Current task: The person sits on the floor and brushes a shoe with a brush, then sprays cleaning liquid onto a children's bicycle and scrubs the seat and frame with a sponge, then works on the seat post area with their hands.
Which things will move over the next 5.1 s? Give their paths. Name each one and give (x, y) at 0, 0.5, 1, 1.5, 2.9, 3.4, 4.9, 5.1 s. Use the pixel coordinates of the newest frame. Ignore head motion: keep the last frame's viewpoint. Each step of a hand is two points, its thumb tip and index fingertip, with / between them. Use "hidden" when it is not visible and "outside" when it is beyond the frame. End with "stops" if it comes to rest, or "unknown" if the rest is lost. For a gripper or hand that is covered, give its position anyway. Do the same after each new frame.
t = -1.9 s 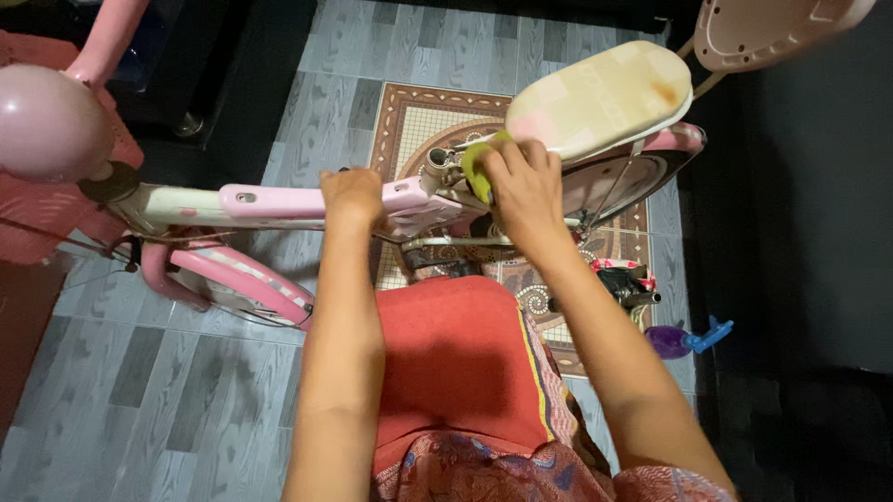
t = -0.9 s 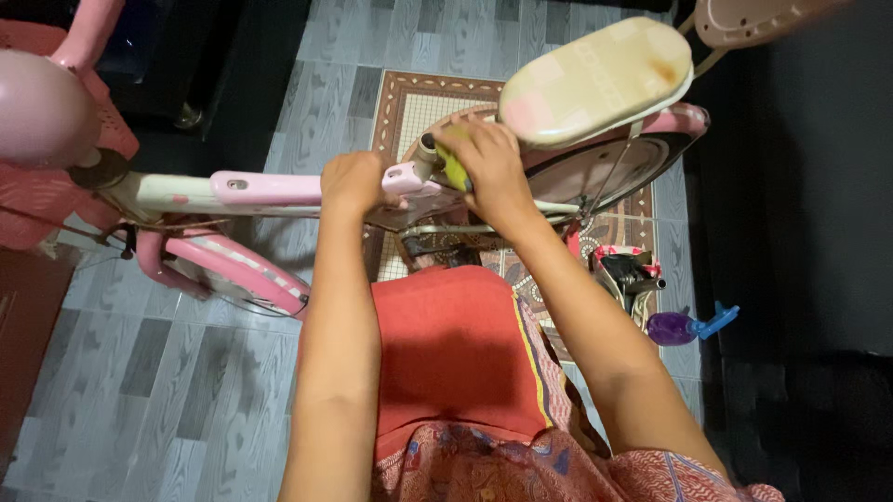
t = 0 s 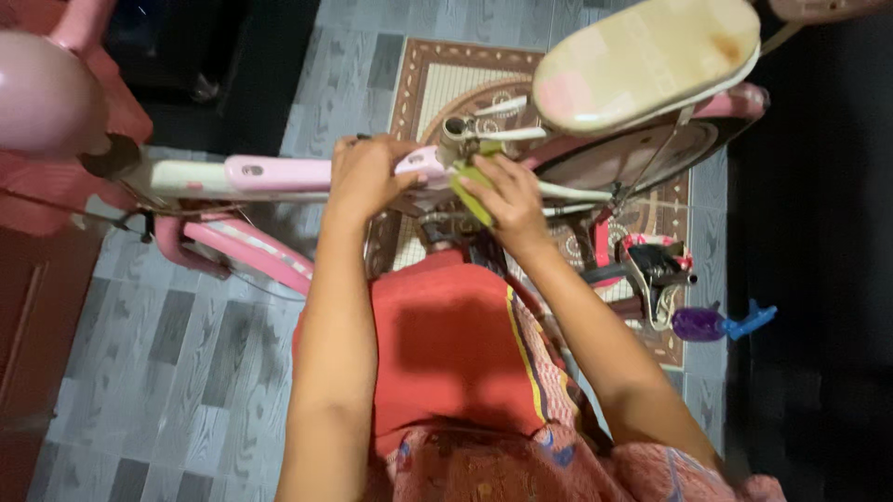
yellow-green sponge with black trim: (474, 191) (471, 181) (561, 223) (727, 344) (466, 117) (510, 77) (479, 57) (478, 61)
purple spray bottle with blue trigger: (712, 323) (712, 323) (712, 323) (745, 319) (375, 156) (361, 141) (428, 170) (431, 168)
left hand: (423, 180)/(420, 152) (423, 183)/(420, 155) (419, 181)/(409, 150) (429, 174)/(419, 123) (433, 120)/(414, 75) (397, 115)/(337, 54) (431, 149)/(430, 84) (430, 151)/(432, 99)
right hand: (478, 201)/(470, 181) (469, 199)/(474, 159) (565, 238)/(565, 212) (735, 319)/(758, 339) (476, 53)/(457, 39) (599, 57)/(529, 44) (505, 70)/(494, 50) (504, 70)/(497, 55)

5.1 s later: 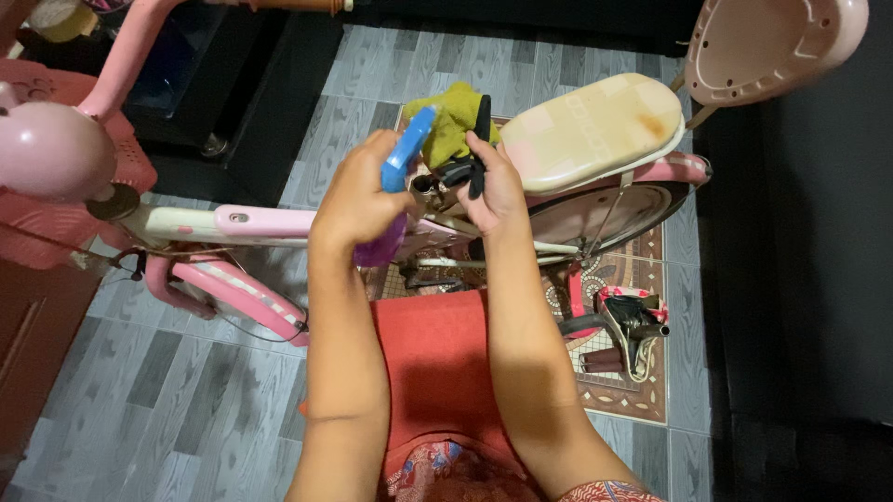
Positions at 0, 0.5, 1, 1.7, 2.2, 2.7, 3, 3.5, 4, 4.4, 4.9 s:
yellow-green sponge with black trim: (452, 125) (452, 123) (471, 114) (415, 176) (466, 173) (477, 190) (505, 145) (507, 144) (552, 105) (644, 82) (488, 136)
purple spray bottle with blue trigger: (388, 209) (385, 215) (379, 203) (368, 238) (373, 239) (373, 240) (370, 241) (391, 239) (395, 244) (399, 234) (411, 220)
left hand: (407, 198)/(409, 155) (404, 208)/(410, 165) (398, 190)/(395, 151) (388, 221)/(385, 184) (391, 222)/(387, 184) (391, 223)/(388, 186) (392, 224)/(387, 191) (410, 223)/(406, 182) (415, 225)/(407, 198) (426, 215)/(417, 170) (440, 195)/(431, 165)
right hand: (473, 134)/(468, 121) (474, 134)/(470, 119) (481, 138)/(496, 94) (444, 206)/(420, 179) (478, 212)/(455, 173) (483, 229)/(460, 194) (513, 179)/(504, 164) (488, 191)/(495, 170) (533, 134)/(537, 125) (625, 105)/(617, 92) (489, 172)/(486, 149)

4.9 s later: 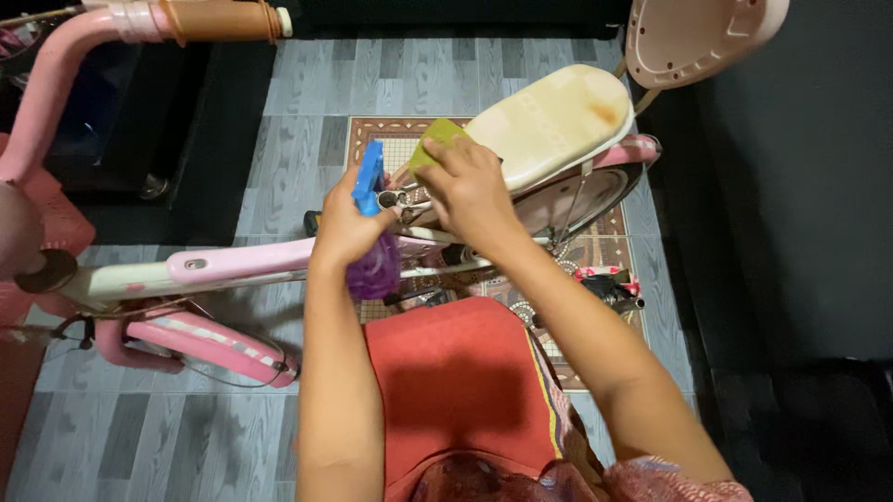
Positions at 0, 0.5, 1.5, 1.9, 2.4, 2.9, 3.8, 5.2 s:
yellow-green sponge with black trim: (437, 145) (525, 113) (511, 87) (414, 174) (536, 124) (483, 143) outside (660, 49)
purple spray bottle with blue trigger: (373, 241) (380, 247) (383, 248) stops
right hand: (444, 181)/(436, 159) (521, 143)/(519, 121) (503, 121)/(495, 100) (420, 191)/(414, 166) (545, 133)/(542, 104) (500, 165)/(491, 138) (672, 27)/(664, 2) (645, 73)/(640, 62)

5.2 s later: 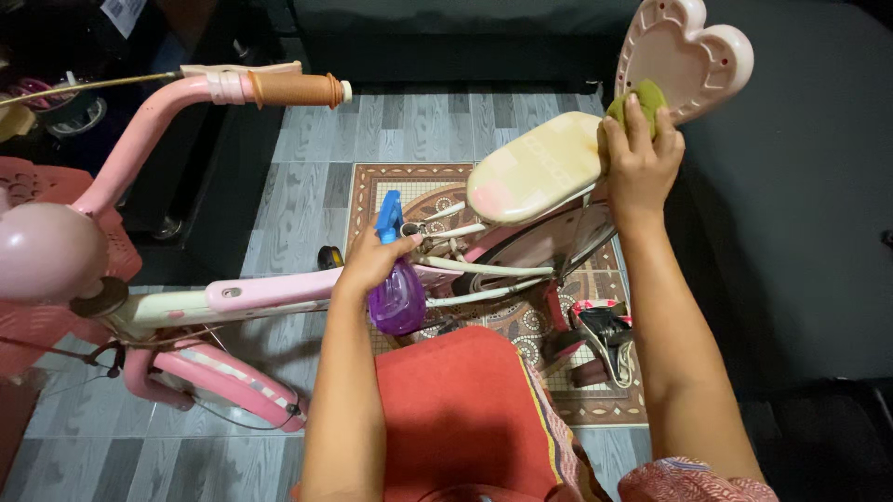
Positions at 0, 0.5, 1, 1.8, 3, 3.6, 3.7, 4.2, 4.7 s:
yellow-green sponge with black trim: (636, 107) (672, 94) (512, 198) (454, 216) (365, 235) (339, 248) (322, 267) (274, 295) (300, 296)
purple spray bottle with blue trigger: (395, 280) (395, 280) (392, 275) (355, 280) (311, 339) (274, 368) (267, 397) (296, 474) (284, 480)
left hand: (418, 239)/(403, 226) (417, 240)/(405, 210) (411, 236)/(398, 212) (357, 230)/(349, 221) (340, 293)/(325, 274) (308, 327)/(295, 292) (292, 363)/(269, 324) (298, 452)/(275, 438) (285, 456)/(250, 466)
right hand: (625, 126)/(620, 117) (650, 136)/(648, 103) (506, 234)/(496, 209) (464, 250)/(447, 221) (386, 219)/(352, 224) (351, 241)/(343, 214) (324, 277)/(315, 241) (293, 311)/(265, 290) (316, 312)/(290, 289)

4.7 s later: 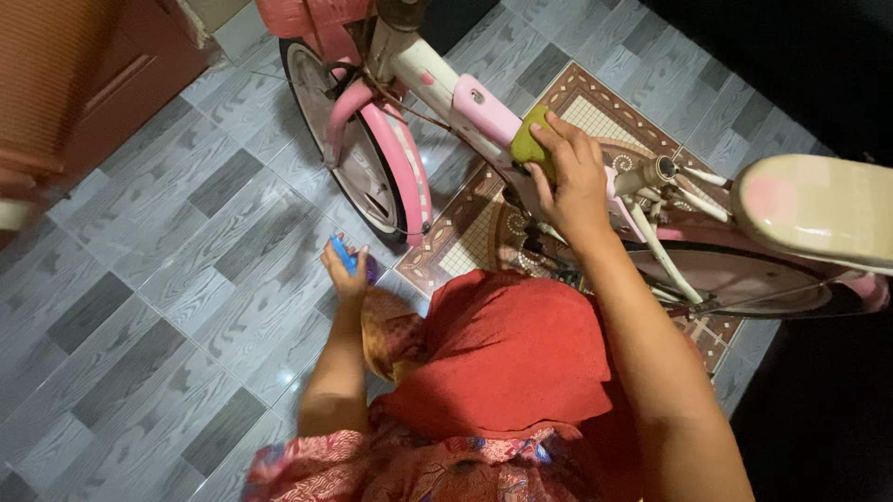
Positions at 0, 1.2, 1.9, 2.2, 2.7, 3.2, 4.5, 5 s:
yellow-green sponge with black trim: (534, 141) (463, 74) (446, 71) (432, 45) (459, 81) (442, 58) (454, 47) (480, 108)
left hand: (366, 246)/(338, 231) (403, 35)/(363, 1) outside outside outside outside outside outside
right hand: (528, 167)/(538, 128) (467, 121)/(461, 76) (442, 130)/(415, 105) (419, 112)/(391, 87) (458, 138)/(430, 117) (441, 96)/(417, 67) (437, 93)/(435, 36) (482, 138)/(476, 125)

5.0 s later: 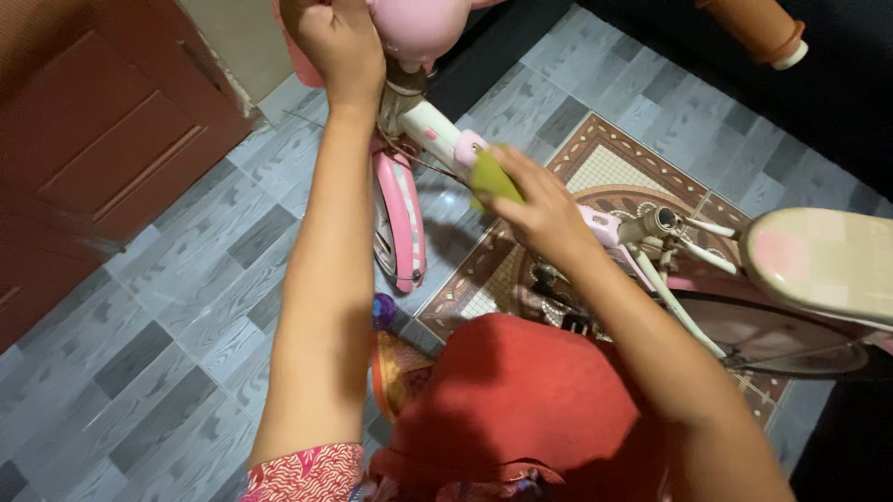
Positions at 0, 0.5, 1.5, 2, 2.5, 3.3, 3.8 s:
yellow-green sponge with black trim: (494, 180) (488, 163) (521, 199) (471, 182) (419, 126) (514, 212) (537, 234)
right hand: (496, 205)/(489, 195) (484, 196)/(472, 167) (521, 222)/(508, 211) (473, 225)/(464, 209) (432, 180)/(428, 168) (513, 244)/(508, 232) (542, 265)/(538, 251)

